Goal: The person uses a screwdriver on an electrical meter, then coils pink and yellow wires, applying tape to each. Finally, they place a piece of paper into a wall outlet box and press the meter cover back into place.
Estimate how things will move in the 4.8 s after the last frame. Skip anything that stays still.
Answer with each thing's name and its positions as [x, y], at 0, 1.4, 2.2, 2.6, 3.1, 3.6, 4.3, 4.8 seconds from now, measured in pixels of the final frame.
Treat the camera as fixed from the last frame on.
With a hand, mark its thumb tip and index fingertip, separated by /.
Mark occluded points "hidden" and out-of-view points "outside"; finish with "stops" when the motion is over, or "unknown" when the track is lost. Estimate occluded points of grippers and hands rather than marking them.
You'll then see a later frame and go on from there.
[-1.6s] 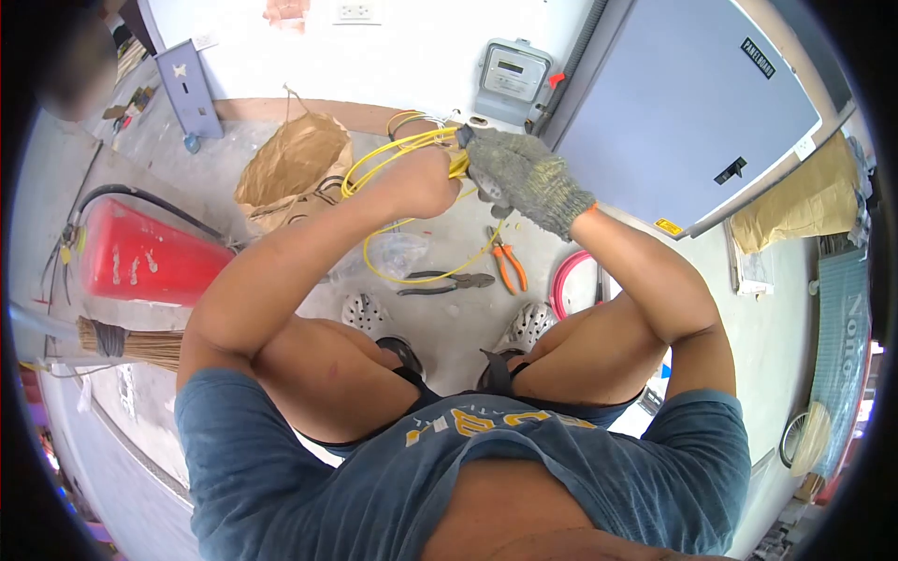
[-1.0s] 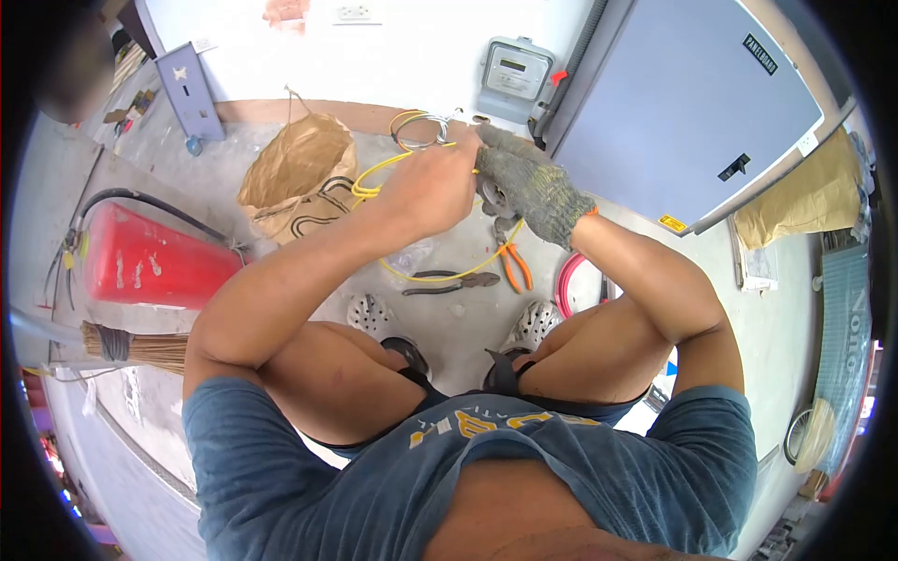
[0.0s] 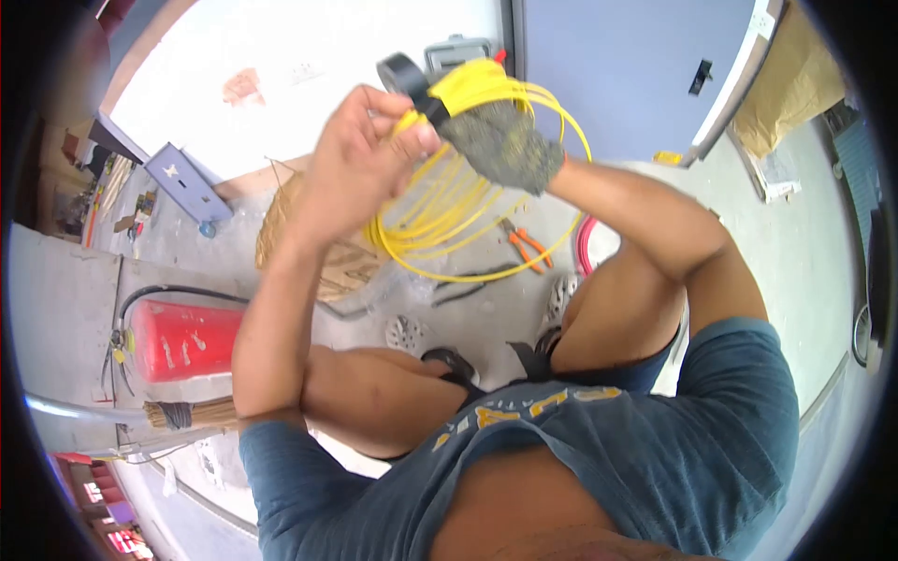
yellow wire coil: [463, 175] [401, 181] [400, 113] [388, 118] [424, 188] [425, 190] [421, 225] [422, 231]
black electrical tape roll: [403, 76] hidden [542, 97] [442, 99] hidden hidden [445, 208] [430, 235]
left hand: [431, 133]/[417, 119] [383, 117]/[363, 148] [357, 69]/[318, 101] [304, 40]/[271, 77] [386, 168]/[384, 165] [402, 137]/[438, 158] [431, 187]/[436, 187] [436, 209]/[441, 217]
right hand: [438, 143]/[422, 126] [363, 161]/[376, 167] [502, 94]/[508, 95] [585, 92]/[440, 73] [414, 182]/[378, 190] [400, 185]/[400, 190] [420, 238]/[436, 214] [443, 282]/[440, 237]

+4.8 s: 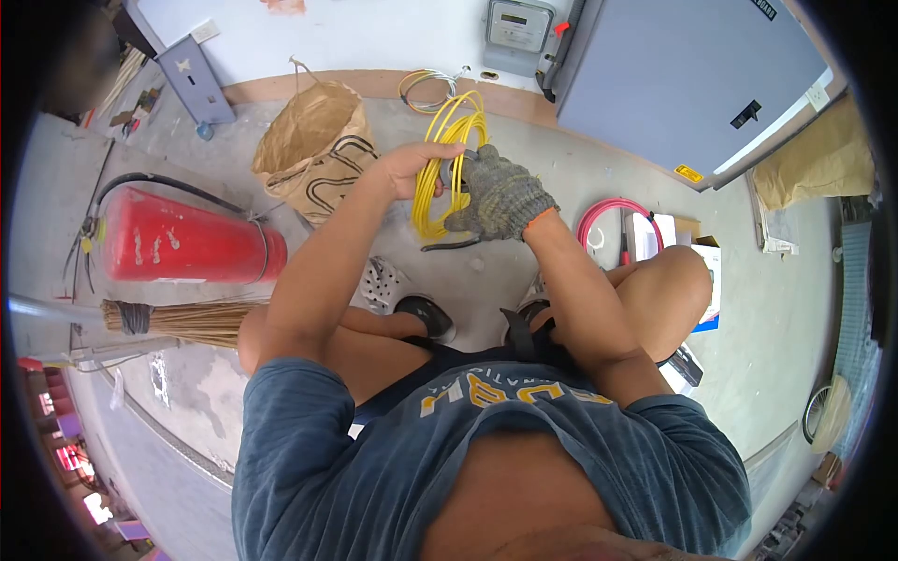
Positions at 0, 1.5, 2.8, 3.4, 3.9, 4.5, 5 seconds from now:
yellow wire coil: [445, 165] [443, 164] [477, 133] [491, 133] [457, 144] [451, 168] [497, 150]
black electrical tape roll: [453, 171] [465, 173] [519, 130] [495, 56] [486, 74] [485, 135] hidden
left hand: [467, 147]/[467, 158] [459, 163]/[458, 159] [480, 119]/[478, 101] [511, 97]/[502, 91] [482, 108]/[486, 92] [495, 121]/[482, 135] [508, 169]/[481, 157]
right hand: [455, 222]/[462, 176] [459, 195]/[462, 168] [500, 115]/[496, 120] [497, 87]/[493, 70] [498, 98]/[520, 86] [475, 136]/[483, 137] [625, 153]/[638, 142]

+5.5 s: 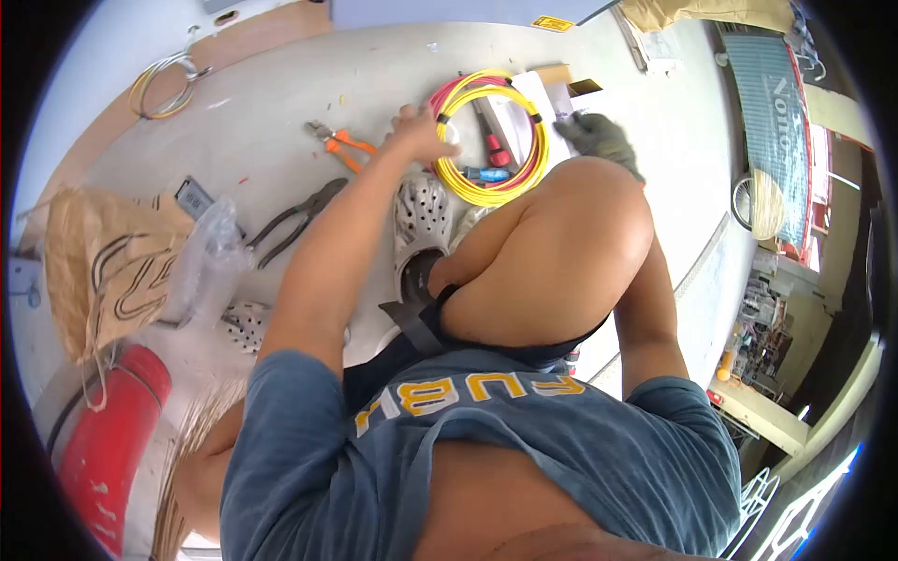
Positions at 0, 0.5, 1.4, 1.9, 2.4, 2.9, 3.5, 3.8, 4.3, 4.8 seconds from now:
red-handled screwdriver: [491, 140] [481, 117] [551, 128] [548, 152] [329, 190] [314, 208] stops
blue-handled screwdriver: [487, 174] [487, 174] [504, 166] [488, 117] [276, 206] [252, 217] stops
folded white paper: [516, 119] [516, 119] [516, 119] [516, 119] [516, 119] [516, 119] [516, 119] [573, 136] [543, 169] [182, 152]
left hand: [452, 130]/[437, 109] [450, 149]/[450, 148] [492, 168]/[490, 164] [483, 118]/[479, 102] [297, 215]/[265, 220] [484, 173]/[472, 140] [559, 126]/[547, 109] [565, 128]/[554, 98] [549, 116]/[530, 134] [144, 147]/[165, 115]
right hand: [556, 128]/[569, 129] [481, 141]/[490, 132] [550, 138]/[560, 138] [521, 145]/[525, 146] [335, 217]/[356, 208] [481, 309]/[473, 307] [562, 155]/[558, 147] [599, 158]/[592, 165] [606, 210]/[601, 198] [258, 181]/[228, 60]

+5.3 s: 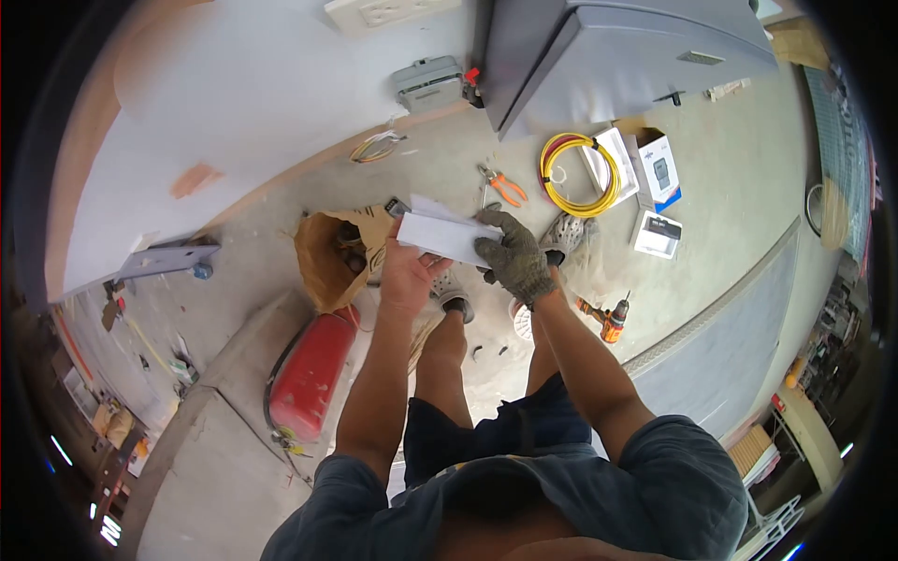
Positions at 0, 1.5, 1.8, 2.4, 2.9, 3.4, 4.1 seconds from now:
folded white paper: [445, 233] [503, 248] [516, 242] [594, 271] [571, 190] [466, 63] hidden
left hand: [418, 244]/[408, 218] [493, 268]/[490, 258] [503, 269]/[495, 264] [567, 291]/[561, 277] [541, 302]/[523, 292] [526, 362]/[526, 355] [502, 368]/[507, 359]
right hand: [481, 244]/[479, 227] [513, 259]/[522, 250] [535, 254]/[536, 249] [634, 295]/[611, 247] [600, 203]/[584, 175] [481, 84]/[470, 64] [442, 54]/[425, 55]

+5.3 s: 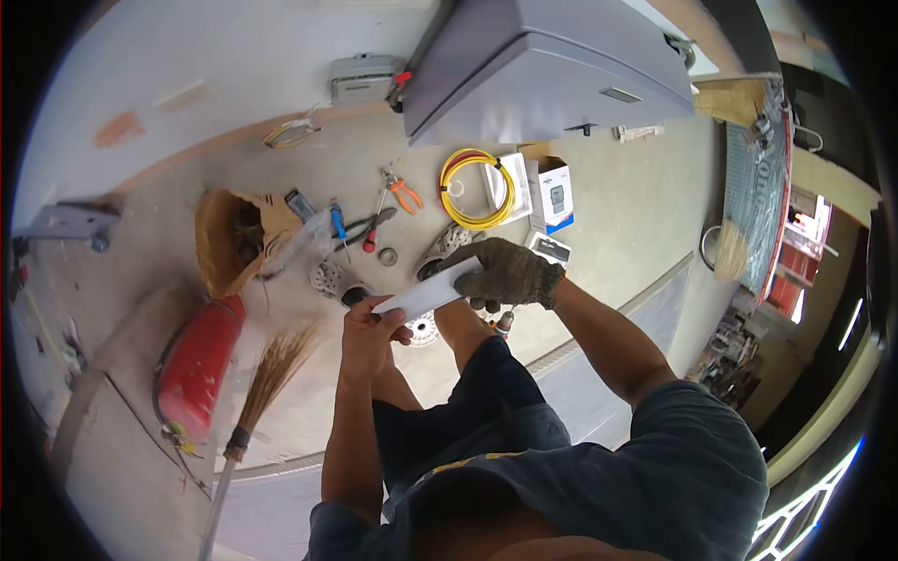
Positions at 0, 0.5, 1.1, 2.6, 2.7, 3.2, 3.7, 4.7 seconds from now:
folded white paper: [428, 292] [482, 283] [525, 275] outside outside outside outside hidden
left hand: [400, 312]/[398, 300] [451, 298]/[448, 288] [497, 281]/[488, 272] [370, 341]/[368, 332] [362, 341]/[359, 333] [391, 189]/[386, 177] outside outside
right hand: [464, 284]/[447, 276] [519, 287]/[509, 277] [562, 274]/[552, 261] [570, 7]/outside outside outside outside outside

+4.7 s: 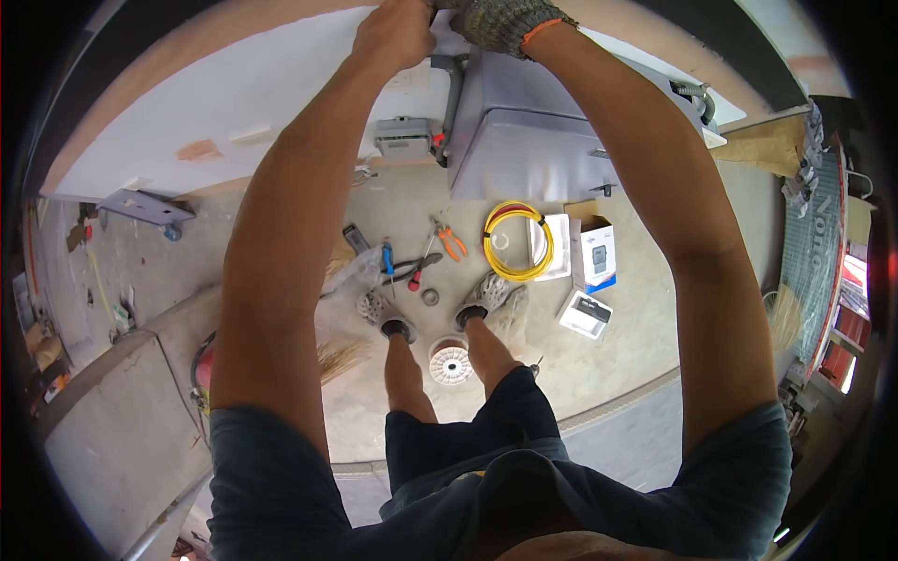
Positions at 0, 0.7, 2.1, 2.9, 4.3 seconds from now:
folded white paper: hidden [442, 37] [435, 53] [466, 208] hidden
left hand: [423, 39]/[418, 30] [445, 88]/[442, 82] [427, 66]/[421, 63] [447, 221]/[446, 199] [458, 94]/[450, 83]
right hand: [464, 14]/[452, 10] [462, 20]/[462, 11] [440, 21]/[443, 14] [498, 185]/[486, 164] [462, 27]/[463, 13]

